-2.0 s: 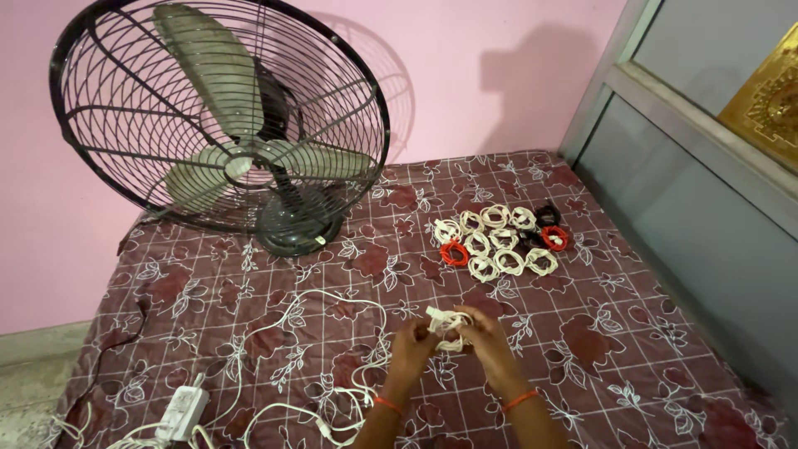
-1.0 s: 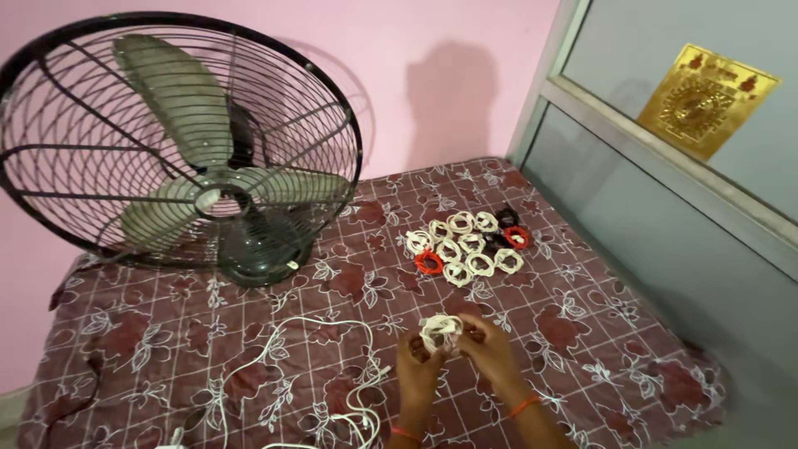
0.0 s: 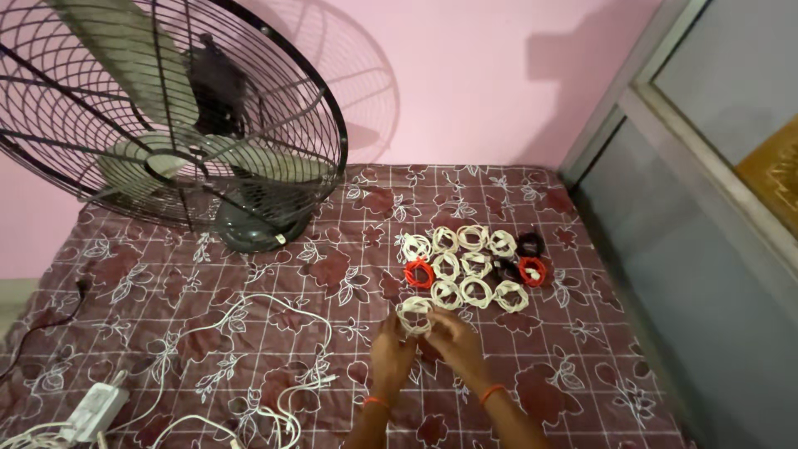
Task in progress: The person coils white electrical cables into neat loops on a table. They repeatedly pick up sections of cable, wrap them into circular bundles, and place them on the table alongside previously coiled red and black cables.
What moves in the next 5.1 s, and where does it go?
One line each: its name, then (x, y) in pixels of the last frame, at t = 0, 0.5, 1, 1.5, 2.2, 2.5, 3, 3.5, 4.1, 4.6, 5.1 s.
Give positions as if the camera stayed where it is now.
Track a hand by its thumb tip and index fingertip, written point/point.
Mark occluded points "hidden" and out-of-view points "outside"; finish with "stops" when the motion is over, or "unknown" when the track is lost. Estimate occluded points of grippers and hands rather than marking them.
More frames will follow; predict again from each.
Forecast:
coiled white cable: (415, 316) (420, 307) (426, 300) (423, 299) (438, 297) (437, 295) (430, 304) stops
white charging cable: (237, 434) (237, 434) (237, 434) (237, 434) (237, 434) (237, 434) (237, 434) (237, 434) (237, 434) (247, 443) (207, 349)
left hand: (415, 334)/(400, 311) (427, 336)/(400, 305) (439, 342)/(433, 307) (463, 341)/(454, 302) (475, 341)/(470, 299) (466, 343)/(470, 297) (430, 345)/(426, 302) (303, 401)/(297, 360) outside/(199, 418) outside/(204, 420) (163, 345)/(172, 350)
right hand: (427, 334)/(428, 315) (447, 323)/(445, 300) (451, 337)/(450, 304) (474, 329)/(482, 301) (494, 320)/(506, 300) (499, 325)/(510, 298) (456, 342)/(468, 309) (333, 387)/(344, 350) outside/(232, 428) (234, 448)/(240, 423) (163, 365)/(175, 363)

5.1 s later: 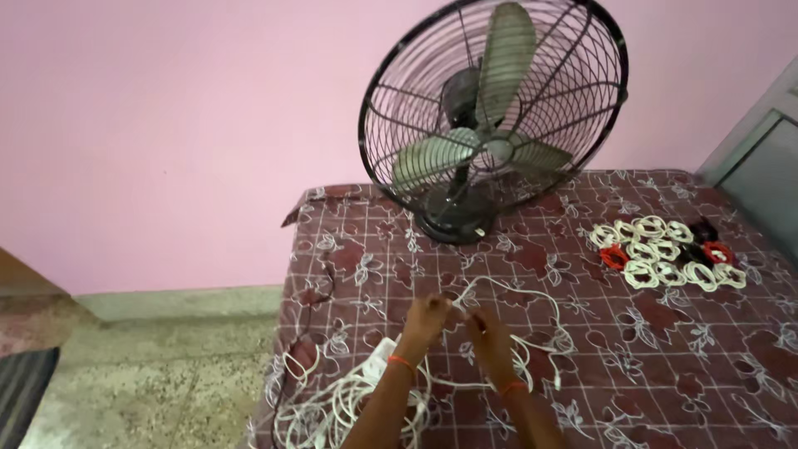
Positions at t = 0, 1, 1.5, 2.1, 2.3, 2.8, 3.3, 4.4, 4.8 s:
white charging cable: (464, 312) (476, 278) (494, 286) (461, 275) (457, 281) (459, 275) (466, 272) (439, 301) (444, 302)
left hand: (446, 303)/(447, 309) (459, 294)/(463, 303) (477, 301)/(484, 331) (450, 277)/(453, 310) (454, 289)/(461, 312) (446, 270)/(450, 297) (455, 265)/(462, 302) (352, 235)/(367, 242) (388, 244)/(414, 250)
right hand: (466, 315)/(464, 317) (515, 222)/(506, 225) (549, 242)/(554, 249) (512, 271)/(504, 282) (490, 270)/(478, 254) (474, 268)/(462, 273) (470, 262)/(471, 260) (449, 321)/(471, 343) (466, 315)/(486, 333)

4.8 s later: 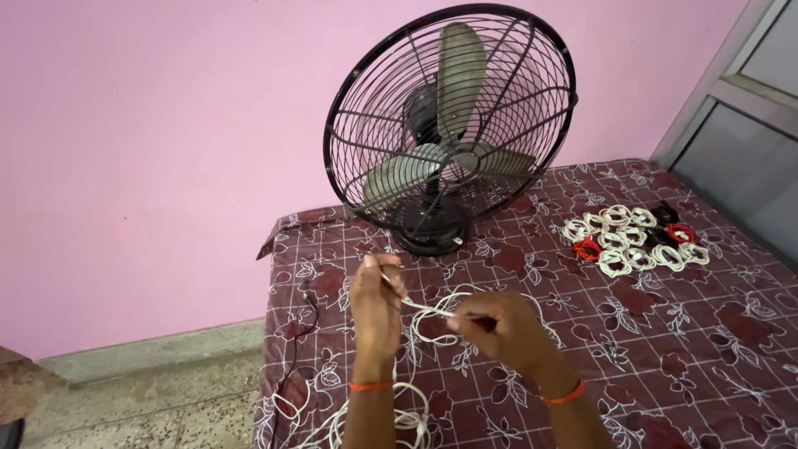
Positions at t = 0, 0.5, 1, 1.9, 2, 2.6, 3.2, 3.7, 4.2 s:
white charging cable: (430, 312) (467, 303) (461, 275) (477, 278) (481, 274) (481, 303) (503, 295) (511, 297) (547, 287)
left hand: (369, 261)/(394, 264) (459, 292)/(479, 329) (451, 270)/(475, 303) (384, 219)/(400, 211) (398, 219)/(415, 218) (381, 234)/(396, 226) (447, 266)/(458, 266) (465, 250)/(482, 276) (517, 274)/(519, 327)
right hand: (452, 322)/(474, 337) (481, 291)/(481, 289) (478, 257)/(474, 271) (522, 294)/(533, 310) (527, 289)/(541, 304) (532, 328)/(559, 341) (549, 291)/(567, 310) (567, 268)/(569, 288) (586, 237)/(586, 257)

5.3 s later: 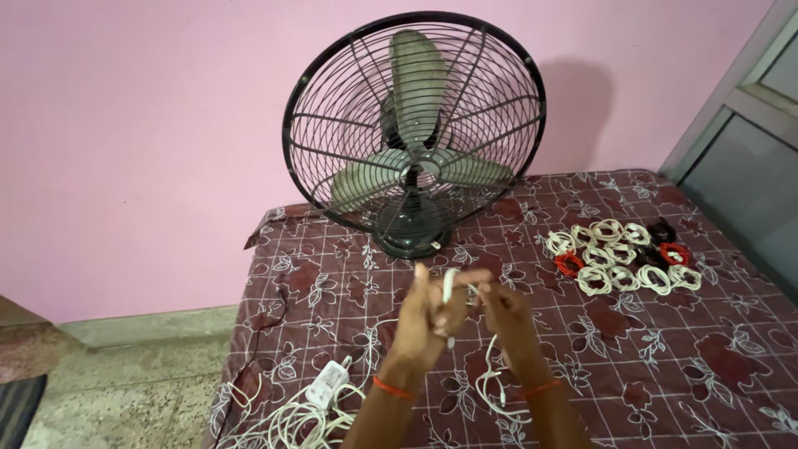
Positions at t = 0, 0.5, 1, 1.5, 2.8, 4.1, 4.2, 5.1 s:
white charging cable: (453, 297) (423, 293) (415, 299) (423, 311) (450, 324) (412, 304) (418, 306) (427, 314)
left hand: (412, 267)/(477, 286) (369, 249)/(395, 235) (372, 249)/(387, 236) (412, 279)/(426, 280) (439, 305)/(461, 322) (416, 288)/(422, 304) (422, 302)/(424, 311) (428, 313)/(446, 338)
right hand: (483, 288)/(473, 298) (451, 320)/(450, 348) (438, 353)/(470, 367) (445, 329)/(465, 343) (467, 302)/(460, 319) (454, 351)/(453, 349) (453, 342)/(450, 338) (482, 296)/(468, 295)

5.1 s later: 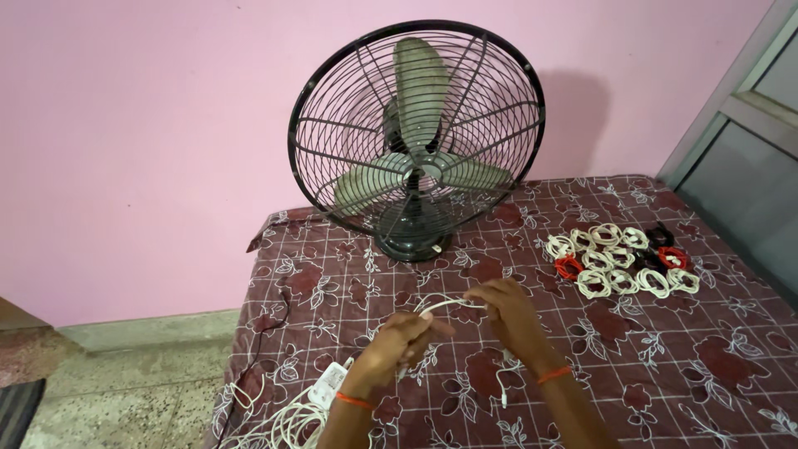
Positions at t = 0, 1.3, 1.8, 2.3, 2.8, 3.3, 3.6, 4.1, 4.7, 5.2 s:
white charging cable: (430, 314) (418, 325) (422, 323) (441, 332) (411, 300) (389, 313) (433, 335) (449, 320) (462, 317) (451, 299)
left hand: (431, 314)/(449, 338) (406, 319)/(424, 340) (416, 307)/(442, 336) (436, 314)/(464, 342) (389, 276)/(420, 286) (374, 288)/(391, 281) (434, 313)/(440, 342) (451, 292)/(473, 327) (459, 289)/(477, 302) (437, 294)/(442, 289)
right hand: (484, 298)/(470, 296) (505, 352)/(491, 333) (457, 302)/(446, 308) (472, 293)/(463, 297) (436, 312)/(428, 324) (414, 352)/(434, 358) (444, 318)/(446, 321) (458, 303)/(450, 307) (471, 292)/(469, 294) (456, 274)/(454, 282)

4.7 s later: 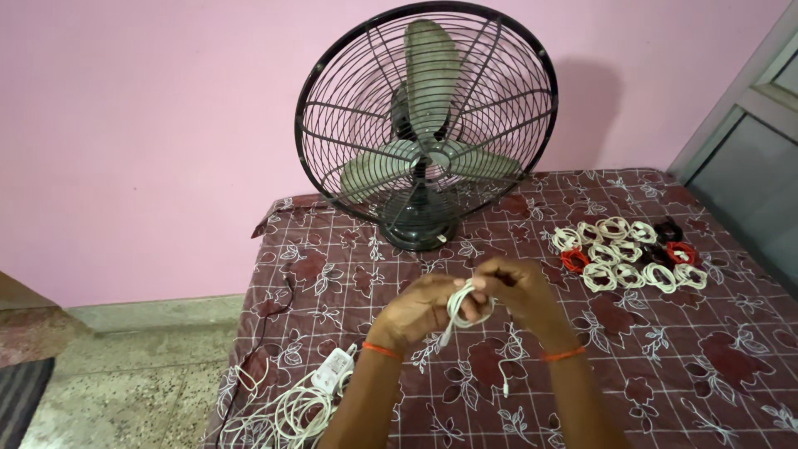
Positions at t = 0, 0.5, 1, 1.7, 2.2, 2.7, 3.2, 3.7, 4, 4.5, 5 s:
white charging cable: (466, 306) (456, 287) (443, 289) (466, 267) (497, 255) (497, 252) (481, 259) (457, 259) (458, 283) (478, 303) (479, 282)
left hand: (464, 277)/(482, 291) (442, 282)/(447, 277) (425, 278)/(431, 275) (461, 282)/(453, 273) (485, 267)/(481, 254) (479, 259)/(481, 249) (465, 258)/(470, 248) (454, 254)/(449, 253) (461, 272)/(461, 273) (478, 299)/(474, 282) (464, 275)/(466, 260)
right hand: (477, 281)/(474, 283) (462, 262)/(460, 270) (459, 291)/(450, 289) (467, 293)/(461, 283) (488, 275)/(484, 266) (490, 263)/(482, 267) (503, 262)/(493, 276) (457, 299)/(459, 303) (493, 264)/(489, 269) (505, 262)/(493, 272) (507, 279)/(492, 278)

